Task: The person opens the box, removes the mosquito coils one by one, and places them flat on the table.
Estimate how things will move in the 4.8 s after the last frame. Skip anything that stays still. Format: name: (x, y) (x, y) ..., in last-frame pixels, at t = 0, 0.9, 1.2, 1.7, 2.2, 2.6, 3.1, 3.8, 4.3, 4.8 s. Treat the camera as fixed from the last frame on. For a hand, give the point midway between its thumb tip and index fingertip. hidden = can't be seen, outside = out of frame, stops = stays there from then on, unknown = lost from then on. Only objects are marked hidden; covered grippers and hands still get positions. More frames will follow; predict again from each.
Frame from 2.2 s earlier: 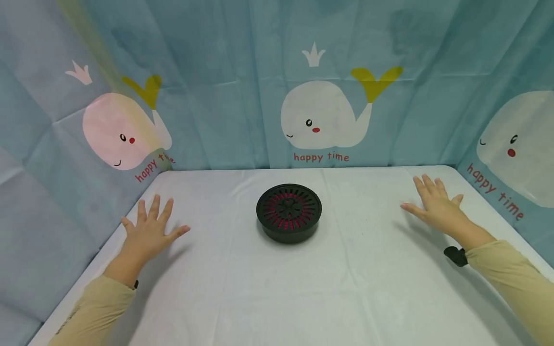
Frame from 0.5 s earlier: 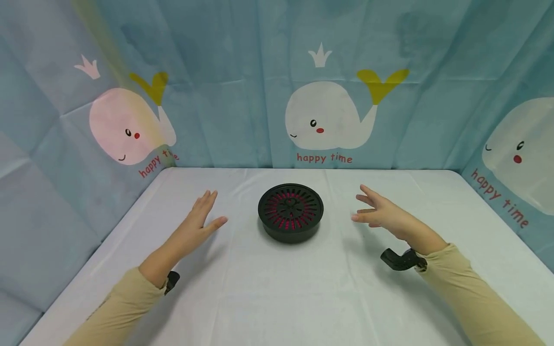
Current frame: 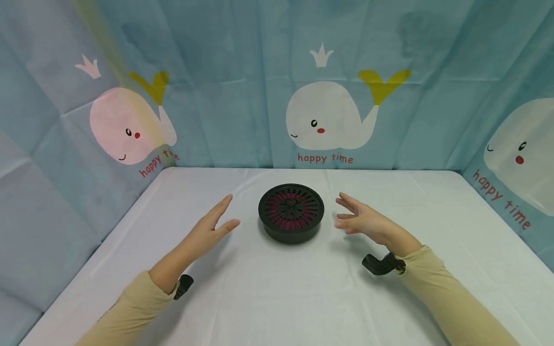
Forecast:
left hand: (229, 208) (258, 204) (271, 201) (282, 195) (284, 195) stops
right hand: (333, 208) (313, 216) (309, 216) stops

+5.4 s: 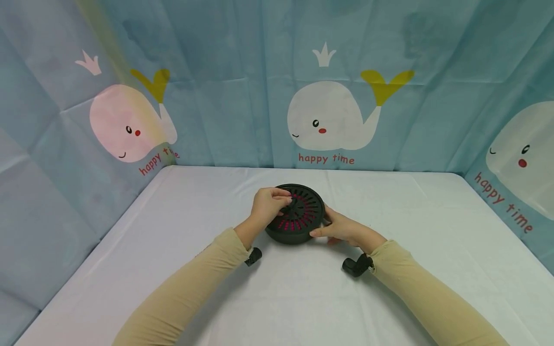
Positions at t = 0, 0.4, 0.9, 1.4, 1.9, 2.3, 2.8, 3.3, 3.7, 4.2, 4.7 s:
black slotted round lid: (294, 207) (294, 207) (294, 207) (294, 206) (294, 203) (287, 199) (263, 193) (247, 196) (235, 200) (222, 203) (213, 206)
left hand: (286, 198) (286, 198) (286, 198) (286, 198) (284, 191) (274, 185) (248, 180) (232, 182) (221, 187) (207, 191) (199, 194)

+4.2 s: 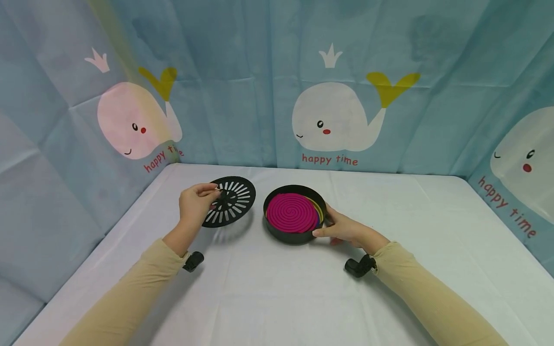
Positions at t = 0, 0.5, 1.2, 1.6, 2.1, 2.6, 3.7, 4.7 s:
black slotted round lid: (227, 202) (218, 204) (211, 208) (209, 211) stops
left hand: (211, 189) (203, 192) (197, 196) (196, 198) (190, 195) (214, 193) (263, 207) (264, 208)

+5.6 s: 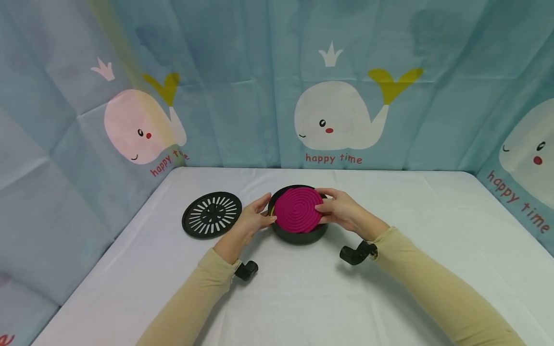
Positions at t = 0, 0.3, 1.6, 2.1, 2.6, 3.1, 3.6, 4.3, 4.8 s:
magenta mosquito coil: (299, 210) (309, 206) (345, 184) (351, 190) (349, 196) stops
right hand: (310, 199) (321, 195) (362, 179) (368, 185) (365, 193) (376, 194) (383, 195) (376, 187) (352, 187)

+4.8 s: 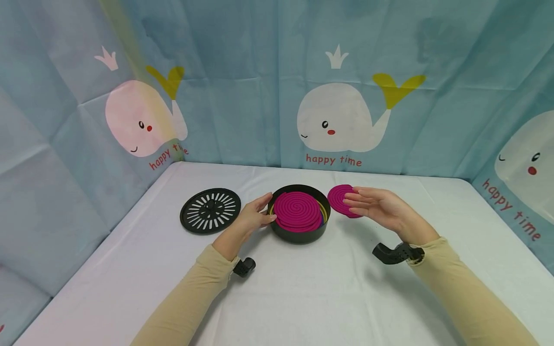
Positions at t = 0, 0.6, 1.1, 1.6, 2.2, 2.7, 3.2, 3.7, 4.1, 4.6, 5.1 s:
magenta mosquito coil: (297, 210) (297, 210) (297, 210) (297, 209) (294, 210) (294, 209) (293, 208) (293, 209) (300, 206) (337, 192) (365, 191)
right hand: (352, 188) (325, 192) (322, 194) (317, 193) (316, 193) (315, 192) (313, 192) (301, 202) (312, 200) (351, 191) (379, 191)

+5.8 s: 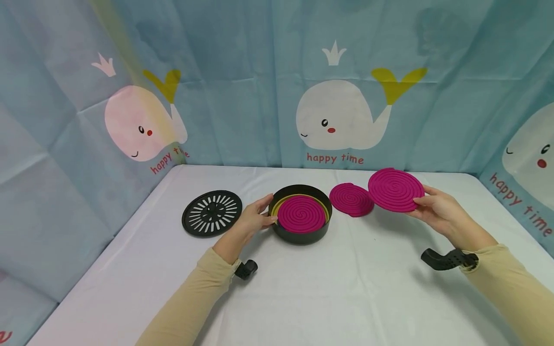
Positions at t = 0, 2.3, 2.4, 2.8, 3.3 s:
magenta mosquito coil: (396, 190) hidden (407, 202) stops

